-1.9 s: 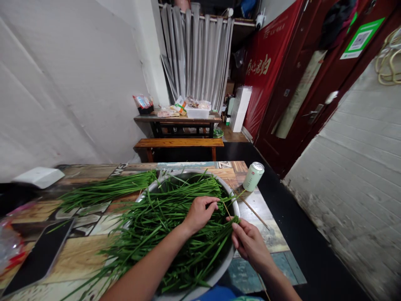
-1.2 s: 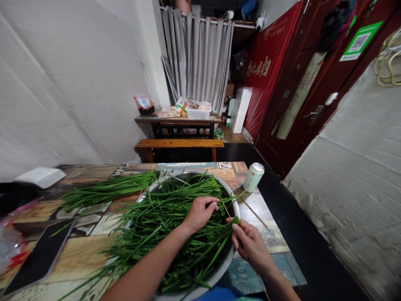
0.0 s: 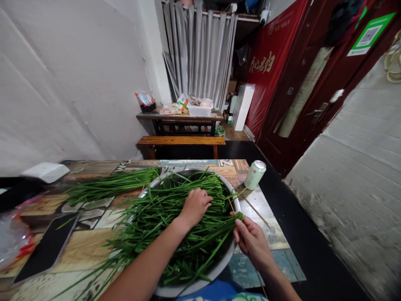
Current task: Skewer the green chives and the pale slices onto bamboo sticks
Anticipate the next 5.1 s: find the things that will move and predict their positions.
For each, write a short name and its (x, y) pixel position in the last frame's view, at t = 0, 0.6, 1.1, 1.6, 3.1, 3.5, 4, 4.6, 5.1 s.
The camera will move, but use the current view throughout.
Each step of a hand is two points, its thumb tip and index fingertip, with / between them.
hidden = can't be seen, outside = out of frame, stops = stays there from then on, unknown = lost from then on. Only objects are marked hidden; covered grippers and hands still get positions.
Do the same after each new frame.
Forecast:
left hand: (211, 204)/(213, 203) (213, 198)/(218, 197) (217, 199)/(220, 199) (218, 200)/(222, 201) (217, 201)/(218, 200) (218, 199)/(221, 198) (219, 201)/(222, 202) (225, 213)/(232, 213) (211, 200)/(213, 201)

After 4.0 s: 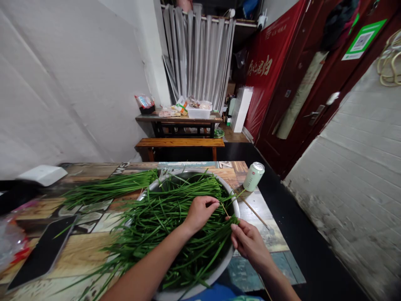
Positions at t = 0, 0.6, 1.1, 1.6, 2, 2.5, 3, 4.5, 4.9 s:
left hand: (219, 203)/(222, 204) (225, 215)/(231, 215) (211, 202)/(213, 203) (209, 199)/(214, 195) (213, 199)/(216, 197) (217, 202)/(221, 200) (223, 212)/(229, 211) (217, 203)/(222, 200) (218, 199)/(222, 198)

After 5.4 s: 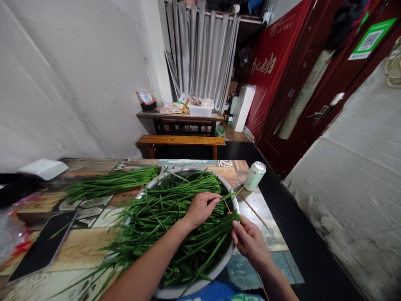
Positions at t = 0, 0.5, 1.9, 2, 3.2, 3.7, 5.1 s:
bamboo skewer with green chives: (232, 219) (233, 219) (233, 219) (233, 219) (232, 218) (233, 218) (247, 223)
left hand: (219, 199)/(224, 198) (219, 200)/(224, 199) (210, 204)/(209, 205) (211, 203)/(210, 205) (218, 198)/(222, 200) (219, 201)/(224, 199) unknown
right hand: (235, 221)/(232, 225) (234, 221)/(230, 223) (234, 222)/(229, 217) (234, 222)/(230, 218) (234, 220)/(230, 223) (234, 220)/(229, 216) (250, 229)/(245, 229)

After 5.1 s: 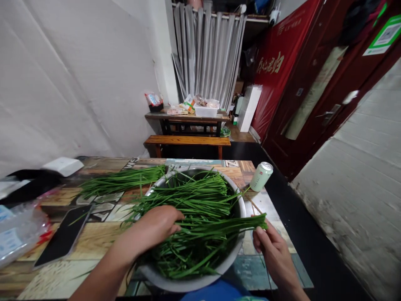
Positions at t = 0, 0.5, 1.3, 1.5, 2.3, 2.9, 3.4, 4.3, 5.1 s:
bamboo skewer with green chives: (254, 222) (251, 221) (246, 208) (247, 209) (244, 209) (243, 209) (243, 209) (248, 215) (243, 206)
right hand: (257, 227)/(252, 227) (253, 228)/(248, 227) (248, 212)/(245, 217) (249, 212)/(246, 218) (247, 213)/(248, 228) (246, 213)/(248, 231) (247, 214)/(249, 233) (250, 219)/(246, 219) (245, 209)/(238, 205)

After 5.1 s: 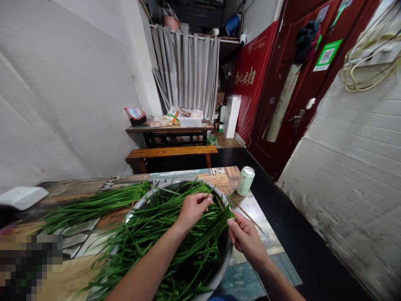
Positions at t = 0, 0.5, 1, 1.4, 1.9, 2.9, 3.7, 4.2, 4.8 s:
bamboo skewer with green chives: (227, 216) (229, 218) (240, 229) (234, 218) (230, 216) (228, 216) (233, 226) (233, 225) (229, 219)
single green chive stalk: hidden hidden (223, 220) (197, 168) (214, 201) (217, 199) hidden hidden hidden
left hand: (213, 197)/(214, 199) (213, 192)/(218, 191) (224, 221)/(227, 222) (197, 181)/(199, 172) (214, 204)/(216, 199) (213, 203)/(216, 198) (206, 209)/(211, 205) (212, 213)/(213, 214) (216, 206)/(219, 203)
right hand: (228, 219)/(222, 215) (232, 220)/(228, 223) (243, 235)/(239, 237) (236, 225)/(230, 223) (233, 218)/(229, 222) (231, 220)/(226, 223) (236, 231)/(230, 221) (237, 228)/(231, 220) (232, 222)/(225, 217)

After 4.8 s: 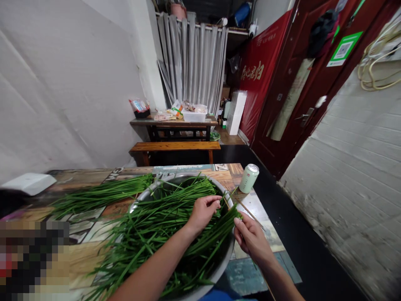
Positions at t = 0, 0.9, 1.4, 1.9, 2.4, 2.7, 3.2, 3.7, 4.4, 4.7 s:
bamboo skewer with green chives: (232, 215) (234, 216) (236, 221) (234, 219) (227, 209) (211, 198) (201, 186) (199, 189) stops
left hand: (219, 202)/(222, 198) (224, 213)/(231, 210) (214, 209)/(212, 211) unknown
right hand: (235, 218)/(229, 213) (237, 218)/(231, 210) (239, 225)/(233, 215) (237, 222)/(231, 213) (230, 212)/(224, 207) (215, 203)/(210, 193) (208, 189)/(206, 189) (205, 193)/(204, 197) stops

